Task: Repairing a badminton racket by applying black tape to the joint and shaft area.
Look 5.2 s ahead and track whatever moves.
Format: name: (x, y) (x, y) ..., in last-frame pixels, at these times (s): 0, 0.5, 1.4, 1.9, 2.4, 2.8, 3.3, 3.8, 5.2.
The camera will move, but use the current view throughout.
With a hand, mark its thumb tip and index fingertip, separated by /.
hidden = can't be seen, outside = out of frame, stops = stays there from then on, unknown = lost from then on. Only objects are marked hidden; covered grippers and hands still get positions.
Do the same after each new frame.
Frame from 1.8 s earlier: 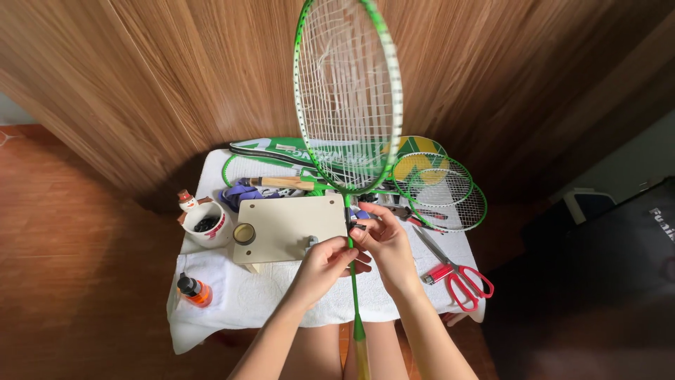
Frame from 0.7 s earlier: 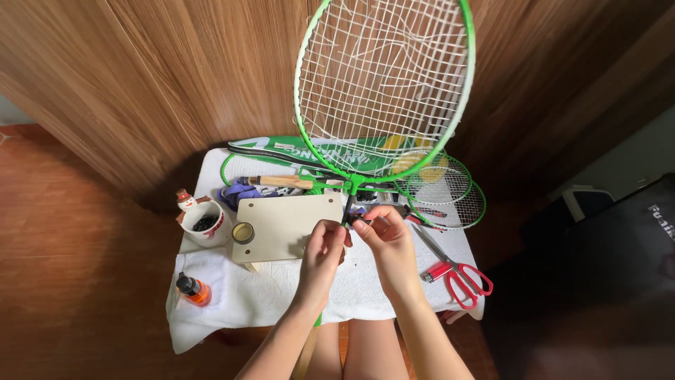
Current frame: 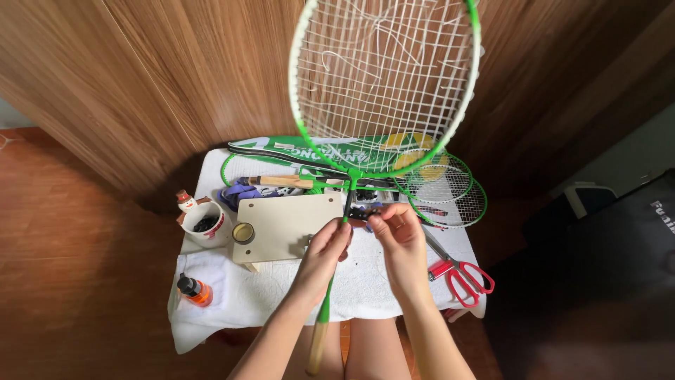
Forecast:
green and white badminton racket with broken strings: (354, 182) (358, 196) (356, 192) (340, 201) (336, 204) (343, 203) (361, 206) (354, 197) (336, 208)
strip of black tape: (360, 213) (350, 219) (351, 222) (344, 224) (341, 225) (343, 224) (352, 229) (356, 227) (348, 232)
left hand: (345, 226)/(355, 228) (343, 233)/(355, 249) (341, 236)/(347, 251) (338, 238)/(342, 239) (328, 231)/(340, 228) (336, 236)/(340, 231) (343, 245)/(349, 251) (348, 241)/(355, 245) (343, 240)/(346, 242)
right hand: (372, 220)/(383, 220) (363, 225)/(356, 211) (360, 233)/(359, 227) (355, 232)/(351, 231) (360, 230)/(352, 216) (345, 236)/(343, 217) (356, 236)/(352, 219) (356, 238)/(356, 224) (361, 238)/(356, 230)

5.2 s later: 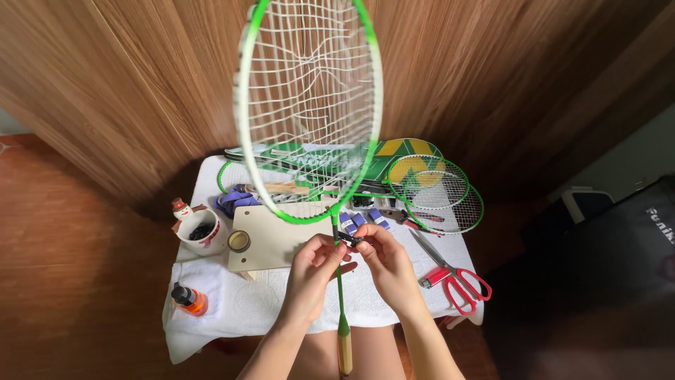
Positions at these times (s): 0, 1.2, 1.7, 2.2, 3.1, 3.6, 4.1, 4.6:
green and white badminton racket with broken strings: (334, 214) (349, 223) (345, 219) (340, 218) (340, 221) (340, 228) (339, 233) (340, 221)
left hand: (342, 247)/(345, 248) (344, 249)/(356, 258) (341, 246)/(351, 259) (343, 245)/(347, 245) (341, 247)/(346, 241) (346, 253)/(339, 227) stops
right hand: (359, 245)/(355, 236) (360, 247)/(355, 226) (356, 242)/(356, 227) (368, 238)/(365, 229) (365, 235)/(360, 228) (354, 250)/(351, 233) (348, 252)/(338, 235) (352, 245)/(343, 235)

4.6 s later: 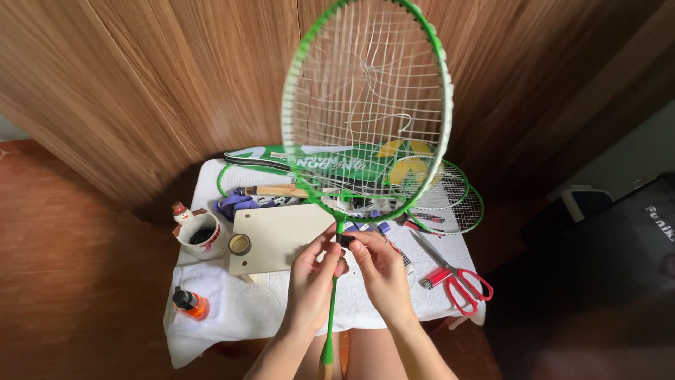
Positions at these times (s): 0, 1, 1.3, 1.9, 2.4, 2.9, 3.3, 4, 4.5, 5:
green and white badminton racket with broken strings: (341, 222) (338, 228) (337, 234) (327, 224) (341, 237) (330, 226) (250, 223) (330, 227) (297, 241) (284, 240)
strip of black tape: (345, 241) (354, 238) (356, 236) (349, 240) (371, 235) (356, 237) (477, 215) (359, 233) (401, 236) (423, 253)
left hand: (338, 245)/(343, 224) (342, 249)/(340, 238) (337, 247)/(345, 245) (331, 243)/(331, 232) (343, 252)/(346, 242) (340, 246)/(336, 237) (276, 231)/(278, 223) (345, 241)/(353, 231) (311, 251)/(323, 243) (318, 303)/(308, 269)
right hand: (353, 245)/(344, 236) (368, 236)/(358, 228) (371, 236)/(359, 228) (368, 242)/(357, 235) (383, 233)/(368, 228) (380, 238)/(369, 232) (488, 211)/(472, 202) (364, 241)/(365, 234) (409, 238)/(402, 230) (425, 247)/(424, 247)

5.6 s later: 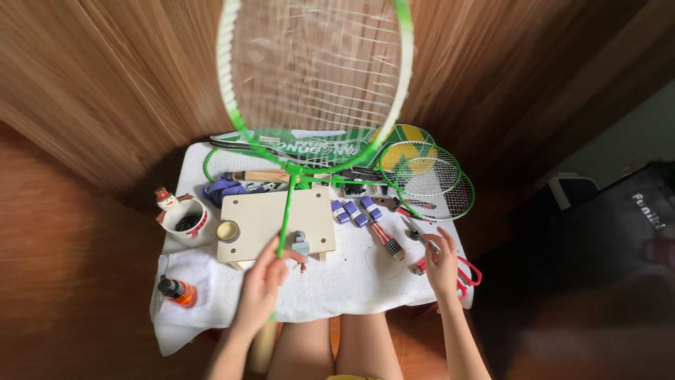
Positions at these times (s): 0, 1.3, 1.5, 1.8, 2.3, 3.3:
green and white badminton racket with broken strings: (293, 173) (396, 231) (384, 237) (369, 240) (342, 238) (319, 246)
left hand: (281, 262)/(281, 230) (297, 267)/(286, 260) (287, 269)/(289, 267) (268, 263)/(273, 257) (219, 264)/(225, 255) (210, 262)/(211, 253)
right hand: (427, 245)/(423, 237) (483, 277)/(476, 259) (472, 277)/(465, 259) (455, 266)/(449, 251) (424, 260)/(417, 247) (402, 273)/(396, 255)

